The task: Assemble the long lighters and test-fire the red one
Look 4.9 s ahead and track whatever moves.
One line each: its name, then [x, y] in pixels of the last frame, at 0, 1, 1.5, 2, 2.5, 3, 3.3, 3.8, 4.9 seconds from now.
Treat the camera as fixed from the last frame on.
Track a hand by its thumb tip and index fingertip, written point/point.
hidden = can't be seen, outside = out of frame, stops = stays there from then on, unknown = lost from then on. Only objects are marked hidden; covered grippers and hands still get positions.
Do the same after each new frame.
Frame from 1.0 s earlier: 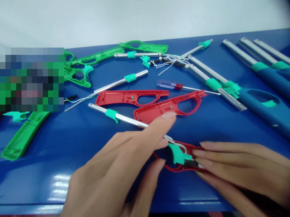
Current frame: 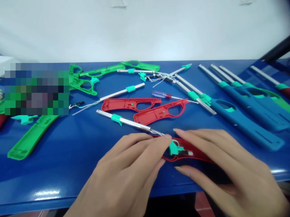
red lighter shell half with teal trigger: [188, 149] [189, 150] [188, 150] [187, 149] [187, 149] [188, 149] [188, 150] [188, 149] [194, 153]
metal nozzle tube with teal slider and wires: [123, 121] [122, 131] [123, 135] [124, 136] [125, 135] [124, 134] [125, 133] [125, 132] [128, 136]
left hand: [153, 154]/[171, 144] [117, 135]/[140, 132] [115, 137]/[148, 137] [115, 138]/[150, 136] [114, 139]/[148, 138] [109, 138]/[146, 138] [110, 139]/[147, 138] [116, 135]/[150, 136] [143, 142]/[149, 138]
right hand: [183, 163]/[175, 135] [186, 161]/[168, 141] [186, 159]/[166, 141] [186, 161]/[169, 146] [185, 162]/[166, 145] [186, 160]/[168, 142] [185, 157]/[167, 145] [186, 157]/[168, 144] [183, 159]/[177, 131]

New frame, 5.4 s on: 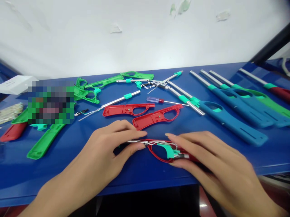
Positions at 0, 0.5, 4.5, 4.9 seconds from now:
metal nozzle tube with teal slider and wires: [130, 142] [121, 140] stops
left hand: [142, 140]/[149, 138] [143, 139]/[152, 142] [146, 143]/[160, 150] [162, 145]/[171, 143]
right hand: [178, 157]/[167, 138] [177, 156]/[166, 145] unknown

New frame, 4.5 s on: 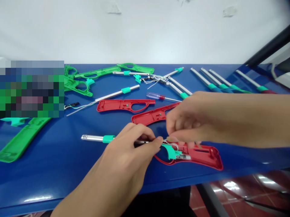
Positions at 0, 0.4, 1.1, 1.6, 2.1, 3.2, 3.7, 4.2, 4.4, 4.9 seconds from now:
metal nozzle tube with teal slider and wires: [119, 140] [118, 140] [119, 140] [119, 141] [119, 141] [120, 141] [119, 143] [119, 144] [119, 145] [122, 146]
left hand: [147, 143]/[161, 151] [163, 145]/[173, 143] [151, 142]/[165, 148] [147, 143]/[162, 150] [148, 144]/[165, 148] [152, 144]/[162, 141] [131, 146]/[151, 147] [115, 149]/[121, 134] [108, 146]/[117, 144] [123, 148]/[134, 136]

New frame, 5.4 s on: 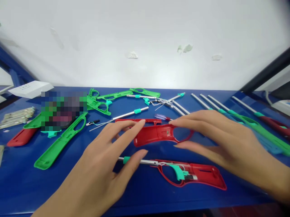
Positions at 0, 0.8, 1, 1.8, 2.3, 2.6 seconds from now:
empty red lighter shell half: [162, 134] [142, 141] stops
left hand: [139, 150]/[145, 127] [117, 139]/[125, 128] [77, 126]/[89, 120] [12, 152]/[4, 151] [21, 153]/[17, 151] [20, 154]/[16, 151]

